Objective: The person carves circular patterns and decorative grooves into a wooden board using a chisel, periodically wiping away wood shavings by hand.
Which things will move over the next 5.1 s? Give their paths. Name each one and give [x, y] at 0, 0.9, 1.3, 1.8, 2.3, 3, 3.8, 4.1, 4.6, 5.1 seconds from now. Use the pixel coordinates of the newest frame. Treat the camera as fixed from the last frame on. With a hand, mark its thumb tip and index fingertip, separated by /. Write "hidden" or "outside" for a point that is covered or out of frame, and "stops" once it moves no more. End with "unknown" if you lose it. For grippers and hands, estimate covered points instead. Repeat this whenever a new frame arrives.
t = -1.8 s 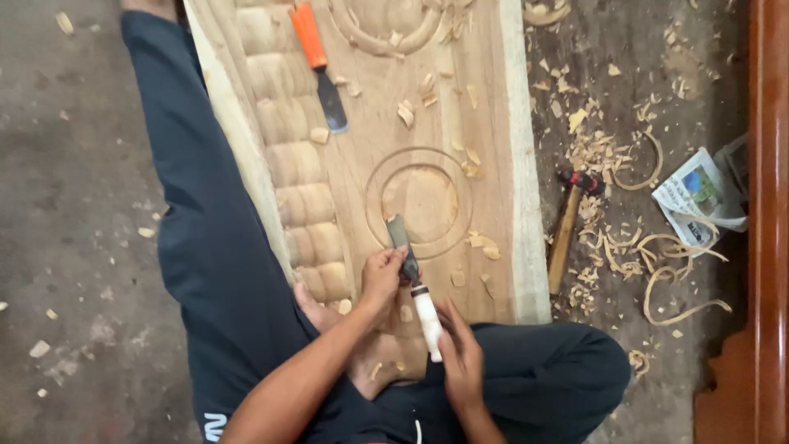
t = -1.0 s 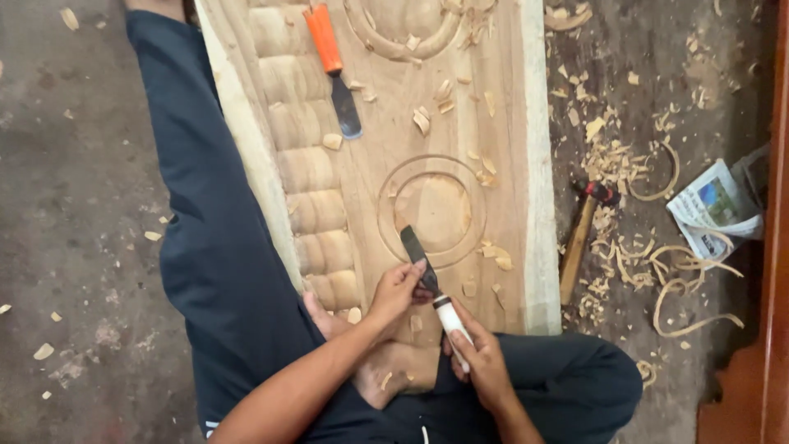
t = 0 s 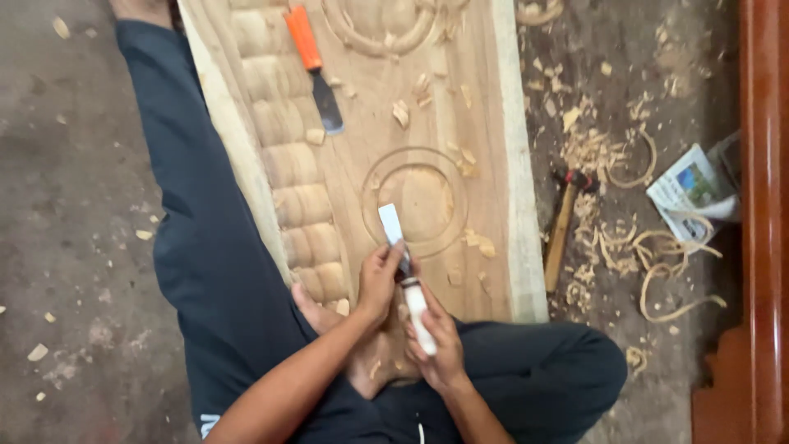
white-handled chisel: [409, 280] [395, 286] [397, 290] [397, 284] [406, 309] [409, 257] [423, 297] [425, 266] [428, 274] [423, 274]
left hand: [400, 245]/[409, 255] [386, 244]/[395, 258] [383, 248]/[392, 265] [386, 245]/[391, 260] [399, 269]/[400, 289] [400, 215]/[408, 230] [415, 261]/[415, 281] [417, 229]/[419, 247] [421, 237]/[424, 259] [415, 231]/[422, 254]
right hand: [425, 311]/[419, 281] [398, 319]/[406, 283] [427, 331]/[422, 299] [397, 320]/[417, 291] [414, 341]/[417, 310] [413, 288]/[418, 263] [433, 324]/[432, 298] [432, 299]/[434, 275] [437, 301]/[435, 277] [430, 305]/[432, 276]

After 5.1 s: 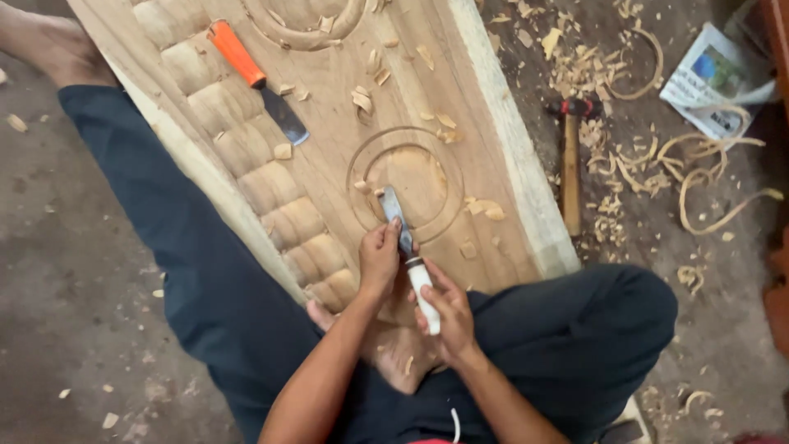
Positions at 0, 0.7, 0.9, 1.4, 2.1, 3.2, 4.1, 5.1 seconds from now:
white-handled chisel: [413, 260] [406, 270] [402, 267] [404, 290] [391, 276] [384, 264] [363, 268] [415, 289]
left hand: [396, 220]/[408, 240] [387, 233]/[400, 248] [383, 232]/[397, 242] [390, 252]/[400, 266] [377, 233]/[386, 247] [364, 224]/[374, 243] [337, 228]/[357, 239] [391, 252]/[398, 265]
right hand: [425, 290]/[424, 260] [447, 318]/[437, 299] [437, 300]/[430, 282] [415, 323]/[413, 289] [397, 305]/[400, 267] [413, 329]/[404, 301] [369, 312]/[375, 265] [427, 318]/[424, 285]

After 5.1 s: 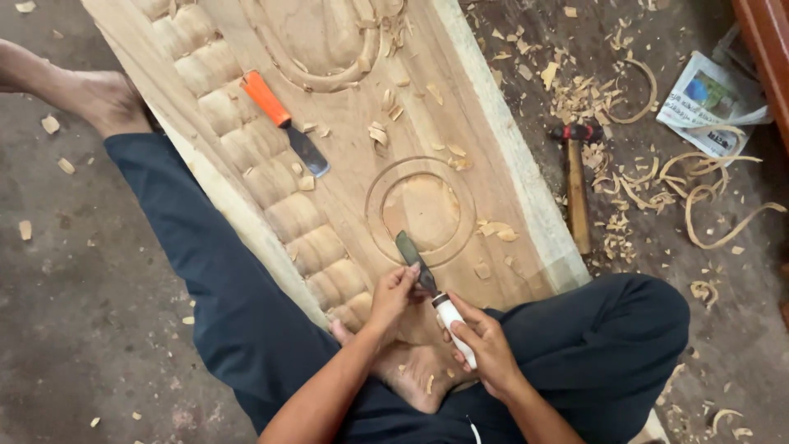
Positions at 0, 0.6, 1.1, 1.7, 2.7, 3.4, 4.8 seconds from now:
white-handled chisel: [439, 298] [419, 291] [412, 287] [386, 285] [431, 280] [454, 265] [408, 270]
left hand: [414, 264]/[421, 277] [398, 257]/[408, 261] [391, 255]/[398, 273] [357, 257]/[369, 260] [412, 257]/[423, 267] [395, 234]/[395, 228] [393, 234]/[406, 245]
right hand: [452, 324]/[447, 293] [428, 316]/[428, 285] [434, 328]/[430, 298] [406, 331]/[410, 291] [441, 311]/[441, 278] [464, 298]/[464, 266] [412, 295]/[418, 266]

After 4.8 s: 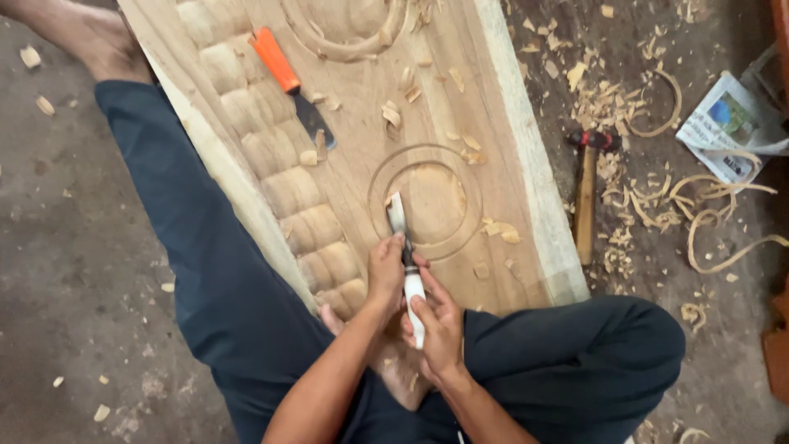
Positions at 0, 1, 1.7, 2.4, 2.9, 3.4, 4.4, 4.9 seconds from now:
white-handled chisel: [411, 269] [410, 291] [407, 279] [398, 273] [430, 297] [424, 300] [425, 273] [432, 305]
left hand: [397, 229]/[409, 242] [398, 252]/[410, 268] [393, 235]/[409, 252] [381, 220]/[400, 231] [424, 263]/[430, 278] [412, 256]/[421, 276] [412, 233]/[422, 252] [427, 264]/[434, 280]
right hand: [414, 298]/[421, 266] [411, 323]/[421, 289] [434, 326]/[420, 302] [390, 323]/[388, 301] [433, 329]/[436, 296] [430, 326]/[431, 291] [430, 300]/[433, 266] [439, 340]/[445, 301]

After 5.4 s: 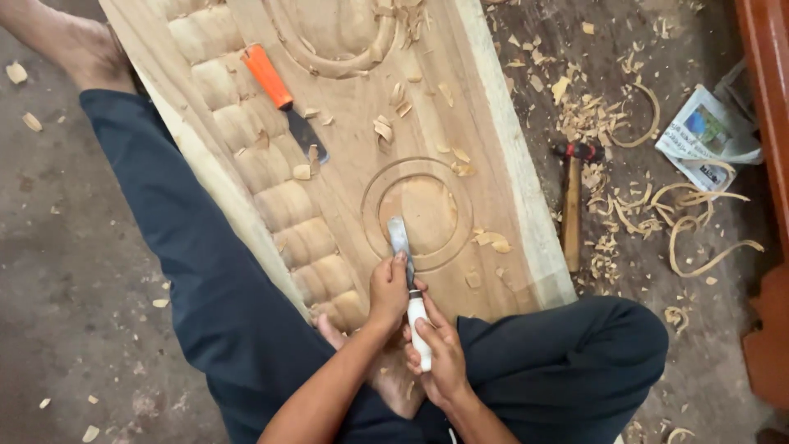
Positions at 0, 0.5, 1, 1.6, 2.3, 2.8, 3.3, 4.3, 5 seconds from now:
white-handled chisel: [414, 294] [407, 277] [408, 285] [401, 279] [416, 293] [445, 295] [406, 291] [409, 280] [409, 283]
left hand: [401, 250]/[410, 269] [395, 236]/[405, 256] [396, 244]/[404, 260] [396, 243]/[404, 262] [404, 249]/[413, 264] [445, 263]/[453, 280] [392, 247]/[403, 261] [394, 239]/[403, 259] [392, 236]/[408, 253]
right hand: [418, 319]/[422, 283] [411, 306]/[416, 270] [426, 336]/[426, 306] [416, 354]/[412, 337] [427, 334]/[416, 314] [437, 330]/[451, 292] [409, 331]/[417, 291] [412, 314]/[416, 274] [457, 361]/[441, 335]

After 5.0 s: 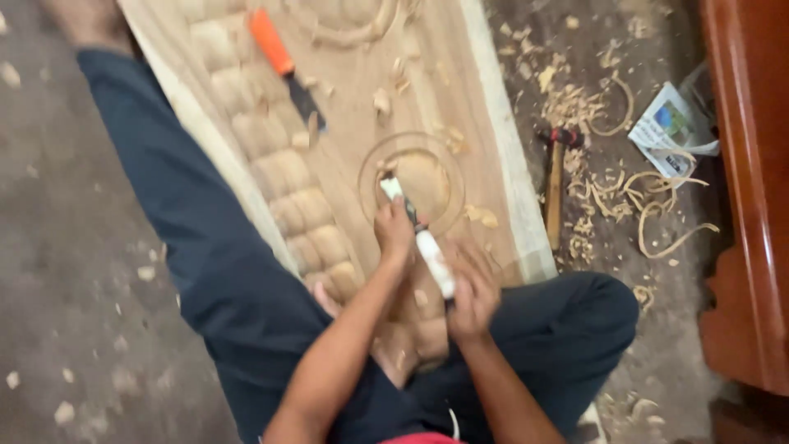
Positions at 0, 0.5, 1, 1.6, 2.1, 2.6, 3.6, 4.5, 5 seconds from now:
white-handled chisel: [423, 237] [416, 240] [410, 265] [402, 258] [425, 258] [404, 259] [419, 273] [428, 258] [431, 250]
left hand: [402, 199]/[417, 217] [392, 199]/[412, 210] [403, 230]/[416, 243] [390, 220]/[401, 235] [409, 216]/[422, 232] [394, 216]/[404, 231] [390, 231]/[409, 240] [419, 212]/[427, 230] [419, 208]/[429, 226]
right hand: [476, 296]/[459, 275] [406, 294]/[426, 256] [417, 292]/[421, 258] [408, 280]/[408, 252] [427, 290]/[436, 250] [410, 280]/[414, 251] [438, 302]/[427, 264] [444, 273]/[431, 251] [446, 266]/[434, 243]

